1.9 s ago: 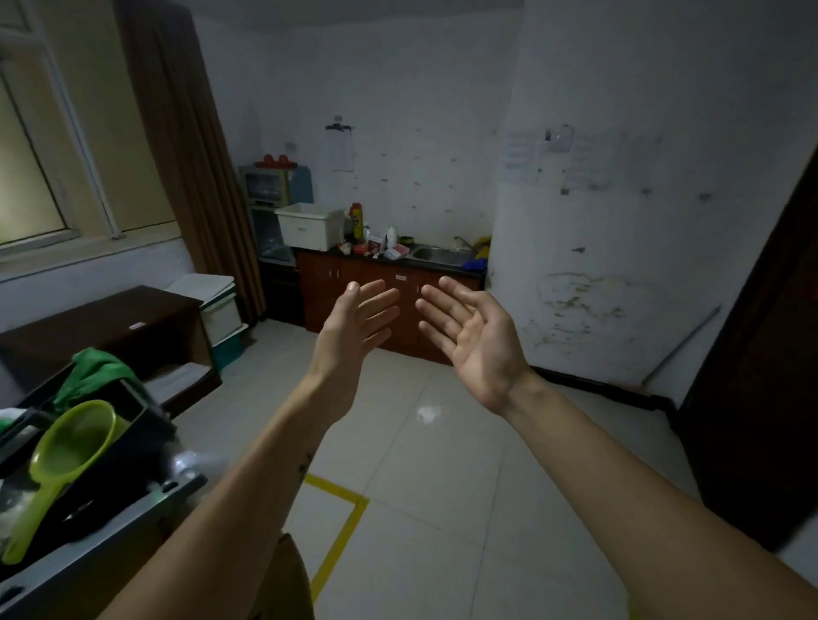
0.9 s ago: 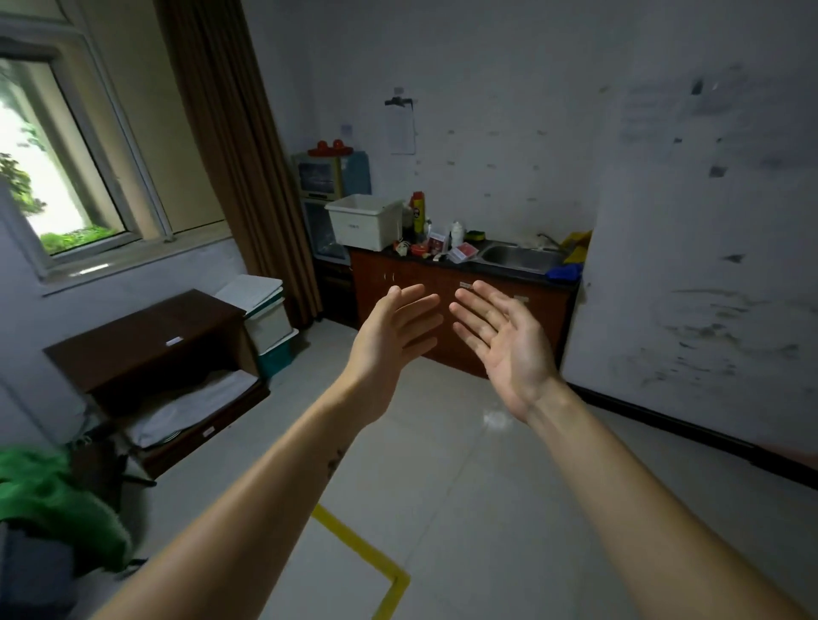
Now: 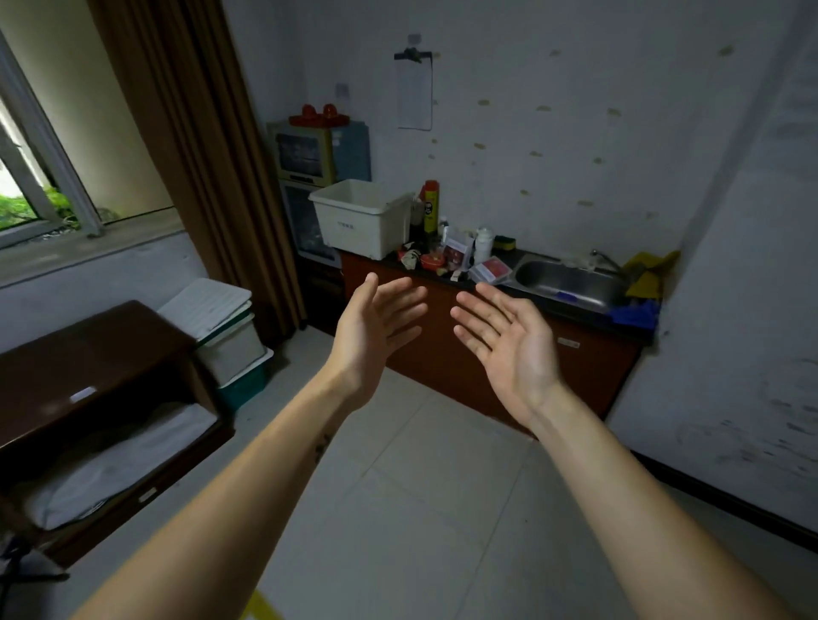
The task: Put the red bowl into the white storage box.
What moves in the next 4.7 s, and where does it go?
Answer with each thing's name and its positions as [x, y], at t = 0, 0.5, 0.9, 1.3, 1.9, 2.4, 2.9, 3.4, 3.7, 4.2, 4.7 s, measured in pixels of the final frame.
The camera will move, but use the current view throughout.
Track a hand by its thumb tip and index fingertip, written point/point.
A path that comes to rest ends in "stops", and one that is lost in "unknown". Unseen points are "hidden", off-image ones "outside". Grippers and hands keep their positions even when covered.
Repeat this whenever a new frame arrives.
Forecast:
red patterned bowl: [432, 261] [432, 261] [432, 261] [432, 261] [432, 261] [432, 261] [432, 261] [432, 261] [434, 259] [435, 251] [431, 214]
left hand: [377, 276]/[414, 283] [399, 215]/[419, 226] [409, 189]/[425, 198] [394, 187]/[408, 194] [400, 194]/[409, 202] [422, 217]/[429, 224] [425, 231]/[430, 236] [427, 238]/[429, 242] [430, 242]/[431, 245] [426, 237]/[431, 235] [421, 204]/[423, 199]
right hand: [504, 297]/[476, 285] [474, 225]/[457, 222] [456, 193]/[446, 194] [433, 192]/[426, 193] [425, 198]/[420, 199] [443, 227]/[440, 228] [446, 239]/[444, 242] [439, 246]/[437, 248] [436, 246]/[435, 245] [434, 236]/[438, 239] [434, 202]/[439, 207]

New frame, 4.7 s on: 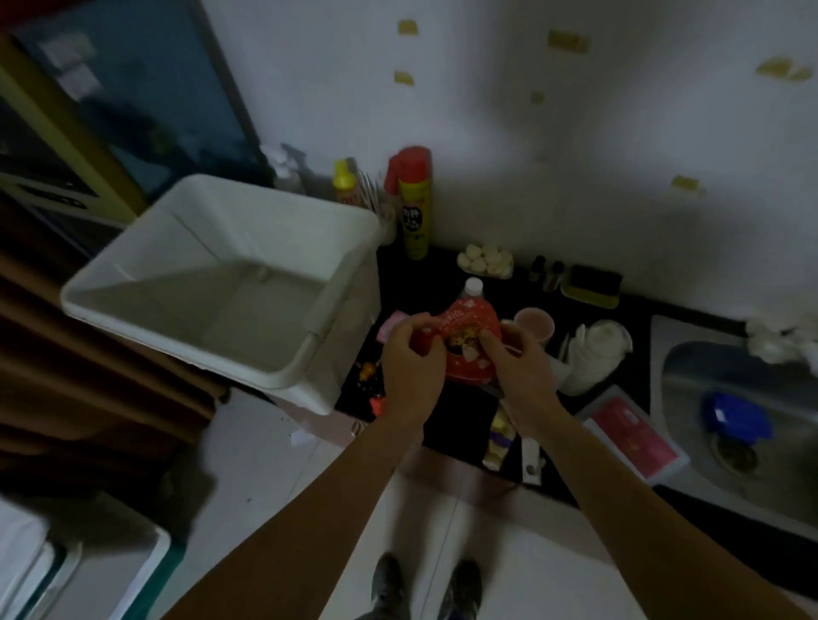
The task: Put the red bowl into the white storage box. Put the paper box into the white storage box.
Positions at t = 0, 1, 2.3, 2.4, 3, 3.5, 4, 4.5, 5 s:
red patterned bowl: [465, 340] [258, 237] [332, 300] [328, 296] [315, 302] stops
white and maroon paper package: [555, 369] [555, 369] [555, 369] [555, 369] [555, 369] [555, 369] [503, 358] [508, 357] [513, 330]
left hand: [435, 335]/[442, 321] [221, 232]/[227, 208] [311, 289]/[312, 286] [306, 285]/[305, 279] [288, 218]/[302, 213] [463, 287]/[474, 278] [487, 352]/[492, 331] [492, 358]/[493, 334] [506, 313]/[494, 284]
right hand: [482, 329]/[491, 324] [262, 230]/[282, 219] [319, 302]/[340, 304] [313, 294]/[333, 299] [311, 225]/[314, 226] [490, 297]/[485, 293] [522, 361]/[524, 339] [523, 357]/[535, 340] [547, 320]/[545, 307]

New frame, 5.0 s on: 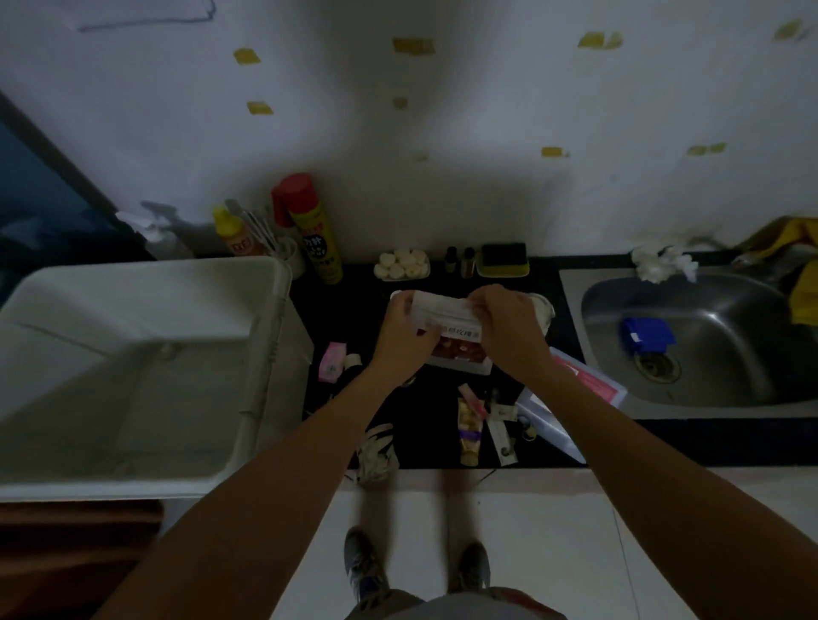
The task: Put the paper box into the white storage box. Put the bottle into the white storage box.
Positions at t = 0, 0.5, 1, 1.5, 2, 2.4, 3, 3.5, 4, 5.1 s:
white and maroon paper package: [451, 332] [328, 279] [154, 306] [210, 404] [235, 424] stops
clear bottle with white cap: [398, 320] [398, 320] [398, 320] [398, 320] [398, 320] [398, 320] [398, 320] [399, 319] [385, 306] [133, 300]
left hand: [440, 323]/[420, 297] [305, 246]/[295, 233] [98, 280]/[89, 275] [173, 390]/[181, 385] [207, 405]/[218, 392] [195, 370]/[202, 365] [327, 295]/[335, 280] [360, 341]/[359, 327] [360, 330]/[352, 311] [146, 324]/[128, 304]
right hand: [479, 318]/[473, 307] [344, 227]/[337, 220] [139, 259]/[145, 261] [203, 376]/[206, 374] [222, 388]/[227, 381] [172, 362]/[182, 375] [352, 299]/[343, 291] [397, 313]/[399, 286] [381, 291]/[384, 280] [101, 303]/[98, 283]

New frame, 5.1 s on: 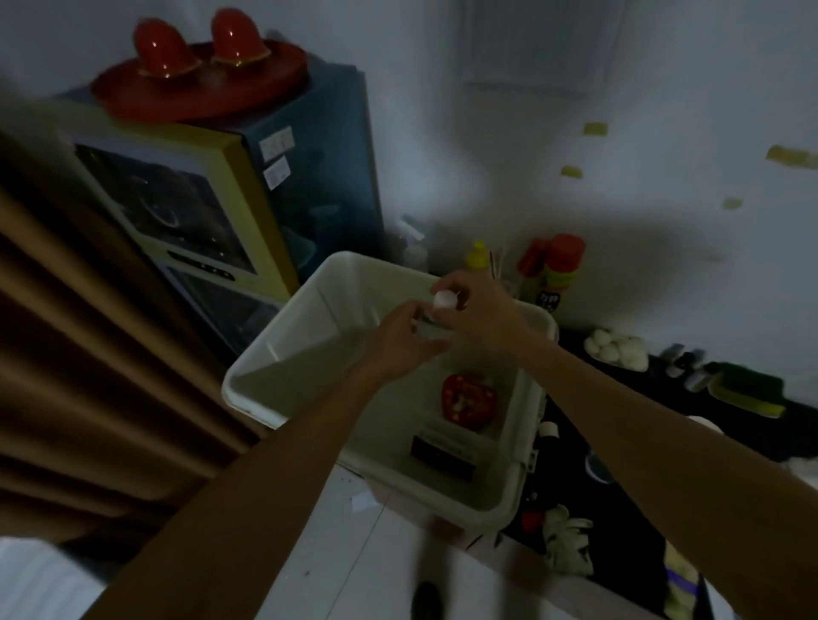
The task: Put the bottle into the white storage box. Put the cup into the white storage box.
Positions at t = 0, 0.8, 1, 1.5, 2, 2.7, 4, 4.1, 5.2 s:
clear bottle with white cap: [438, 313] [424, 345] stops
pink cup with handle: [704, 426] [704, 426] [704, 426] [704, 426] [704, 426] [704, 426] [689, 437] [690, 435] [609, 313]
left hand: [457, 343]/[439, 317] [426, 356]/[423, 339] [433, 355]/[431, 340] [432, 353]/[428, 338] [455, 332]/[447, 306] [691, 410]/[680, 370] [677, 443]/[679, 435] [672, 443]/[678, 436] [575, 309]/[577, 297]
right hand: [433, 312]/[434, 294] [421, 340]/[419, 336] [425, 340]/[423, 340] [427, 338]/[427, 334] [465, 329]/[463, 313] [698, 402]/[691, 377] [679, 447]/[707, 417] [677, 446]/[709, 413] [610, 317]/[643, 268]

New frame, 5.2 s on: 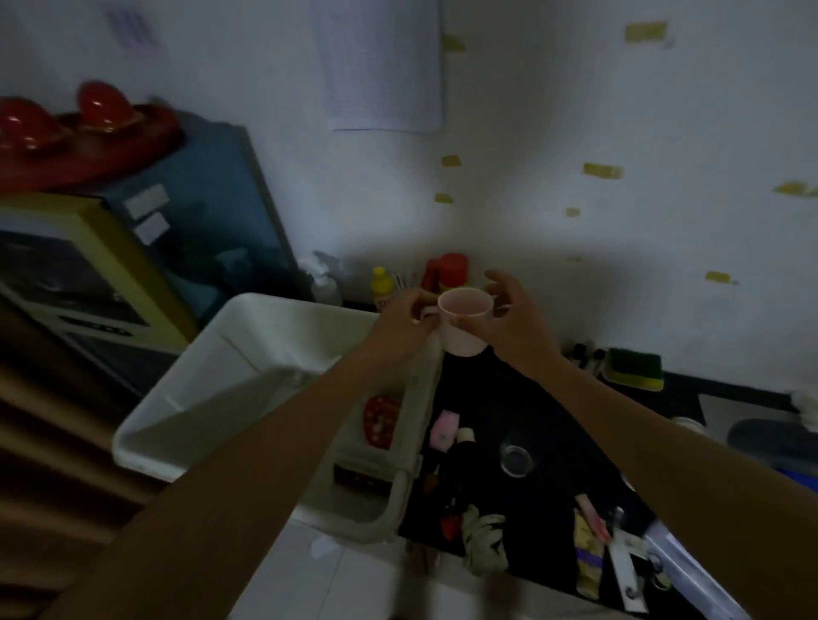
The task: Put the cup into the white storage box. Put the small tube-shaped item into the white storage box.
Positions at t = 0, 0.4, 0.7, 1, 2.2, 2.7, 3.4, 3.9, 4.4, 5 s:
pink cup with handle: [465, 318] [342, 340] [316, 364] [313, 392] [329, 425] stops
left hand: [435, 319]/[437, 308] [319, 339]/[319, 334] [293, 369]/[290, 366] [293, 401]/[289, 391] [314, 427]/[315, 424] [314, 401]/[329, 382] [509, 434]/[512, 402] [526, 523]/[529, 492] [600, 557]/[593, 540] [609, 577]/[594, 544]
right hand: [450, 322]/[483, 276] [323, 347]/[348, 312] [286, 379]/[323, 344] [306, 408]/[319, 382] [318, 426]/[344, 406] [315, 400]/[318, 387] [515, 436]/[516, 400] [551, 522]/[552, 489] [618, 561]/[619, 547] [617, 595]/[625, 572]

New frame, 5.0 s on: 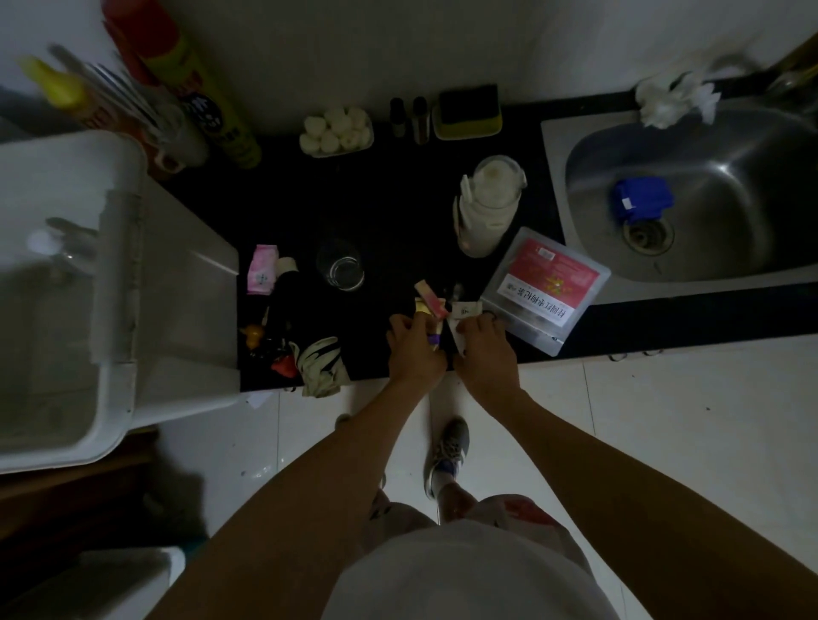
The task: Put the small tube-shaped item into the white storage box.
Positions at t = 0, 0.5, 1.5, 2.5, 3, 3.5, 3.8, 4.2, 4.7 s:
gold sachet with purple band: [429, 330] [426, 334] [406, 324] [148, 201] outside outside [13, 324] [7, 345] [29, 378]
white stick sachet: [458, 335] [457, 335] [448, 327] [224, 177] outside [14, 304] [40, 317] [30, 340] [40, 359]
left hand: [446, 350]/[432, 326] [434, 356]/[425, 326] [402, 334]/[398, 333] [97, 156]/[119, 196] outside [3, 319]/outside [16, 334]/[10, 320] outside/[5, 339] outside/[11, 358]
right hand: [458, 361]/[465, 338] [464, 355]/[462, 339] [461, 332]/[457, 320] [238, 199]/[232, 173] outside [14, 288]/outside [39, 301]/[34, 295] [34, 319]/[20, 314] [44, 341]/[37, 340]

